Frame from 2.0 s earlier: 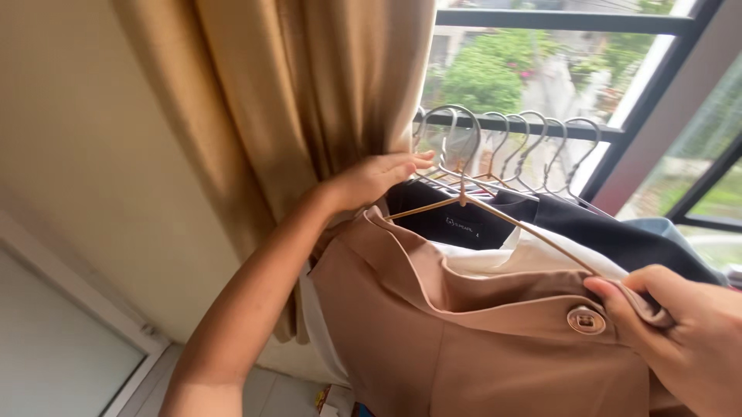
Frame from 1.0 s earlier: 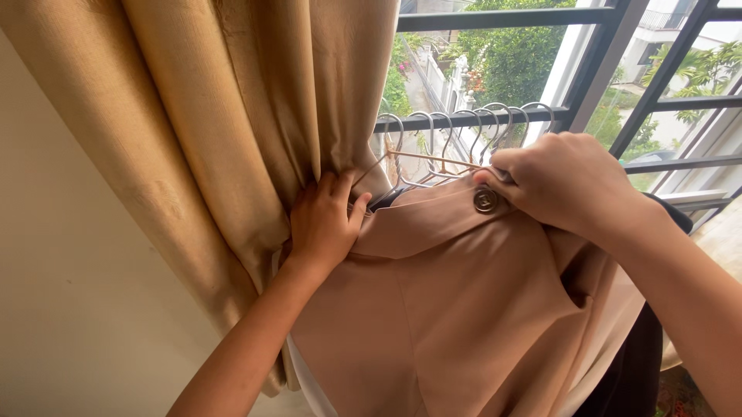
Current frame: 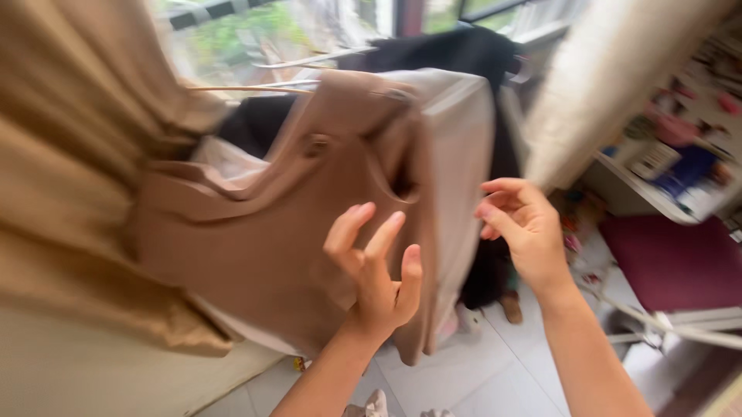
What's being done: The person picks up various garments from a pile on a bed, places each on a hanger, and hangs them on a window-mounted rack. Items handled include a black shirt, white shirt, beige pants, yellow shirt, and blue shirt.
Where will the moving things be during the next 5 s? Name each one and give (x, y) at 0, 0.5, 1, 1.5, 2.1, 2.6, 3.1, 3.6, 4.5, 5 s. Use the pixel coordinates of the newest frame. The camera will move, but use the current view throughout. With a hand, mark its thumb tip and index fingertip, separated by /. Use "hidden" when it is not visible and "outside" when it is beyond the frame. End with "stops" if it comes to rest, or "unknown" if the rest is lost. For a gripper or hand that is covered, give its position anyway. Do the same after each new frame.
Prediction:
left hand: (411, 247)/(395, 219) outside outside unknown
right hand: (489, 206)/(490, 187) outside outside unknown

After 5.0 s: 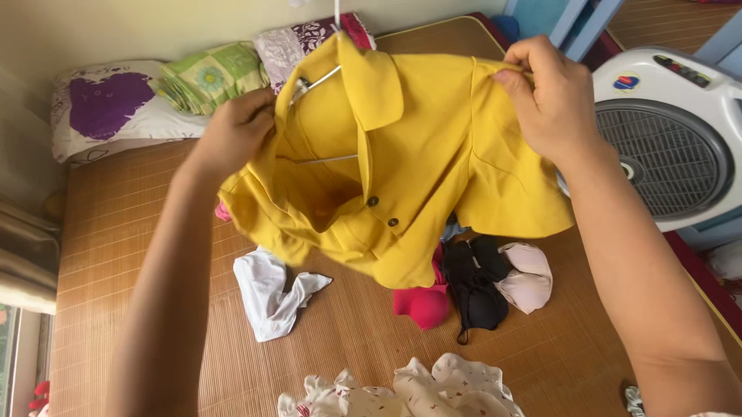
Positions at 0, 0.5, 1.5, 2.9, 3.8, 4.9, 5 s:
yellow shirt on a hanger: (394, 174) (427, 237) (435, 217) (493, 239) (487, 244) outside outside
left hand: (271, 115)/(275, 113) (385, 174)/(383, 179) (372, 162)/(367, 154) (424, 173)/(433, 145) (409, 182)/(379, 190) outside outside
right hand: (500, 81)/(514, 72) (519, 204)/(516, 194) (555, 162)/(561, 150) (644, 160)/(646, 152) (634, 189)/(650, 190) outside outside

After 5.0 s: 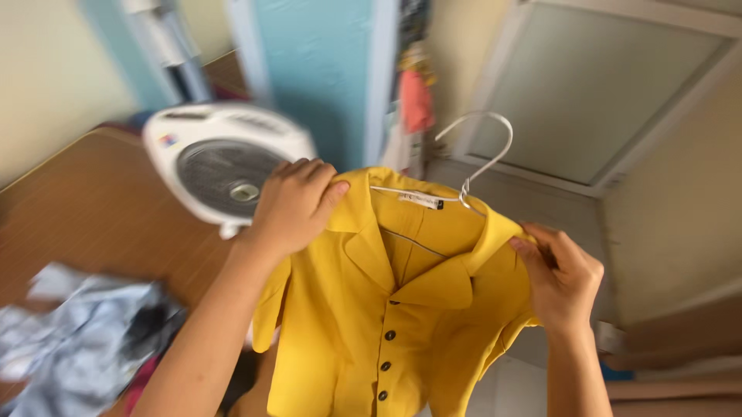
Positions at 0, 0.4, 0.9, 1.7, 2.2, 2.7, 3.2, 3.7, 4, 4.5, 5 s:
yellow shirt on a hanger: (394, 307) (650, 301) outside outside outside outside outside outside outside hidden hidden
left hand: (343, 187)/(329, 185) (682, 178)/(669, 159) outside outside outside outside outside outside outside outside outside
right hand: (515, 241)/(526, 230) outside outside outside outside outside outside outside outside (418, 264)/(408, 293) (184, 338)/(166, 360)

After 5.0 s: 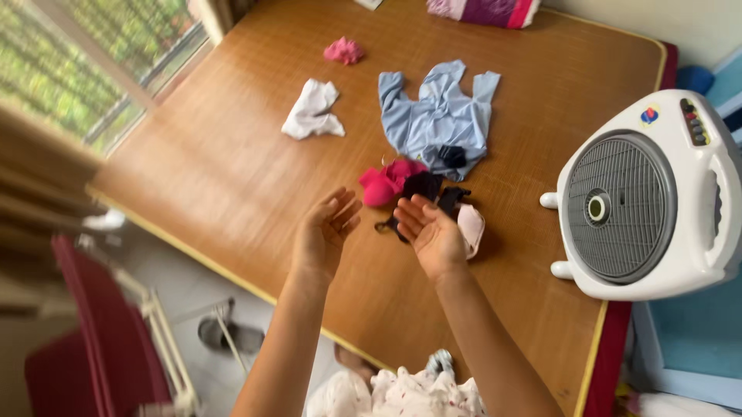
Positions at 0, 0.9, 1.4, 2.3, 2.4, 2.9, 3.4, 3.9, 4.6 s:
light blue shirt on a hanger: (438, 119) (438, 119) (433, 116) (439, 104) (436, 96) (405, 101) (374, 110) (389, 117) (409, 146)
left hand: (333, 203)/(345, 191) (371, 146)/(380, 148) (375, 156)/(382, 160) (396, 153)/(397, 147) (403, 139)/(401, 137) (400, 43)/(395, 33) (367, 47)/(361, 50) (387, 34)/(387, 29) (420, 63)/(414, 67)
right hand: (430, 209)/(416, 200) (421, 167)/(426, 161) (424, 172)/(429, 169) (455, 152)/(471, 153) (452, 150)/(475, 149) (440, 99)/(445, 99) (442, 40)/(448, 45) (481, 91)/(485, 76) (488, 131)/(486, 129)

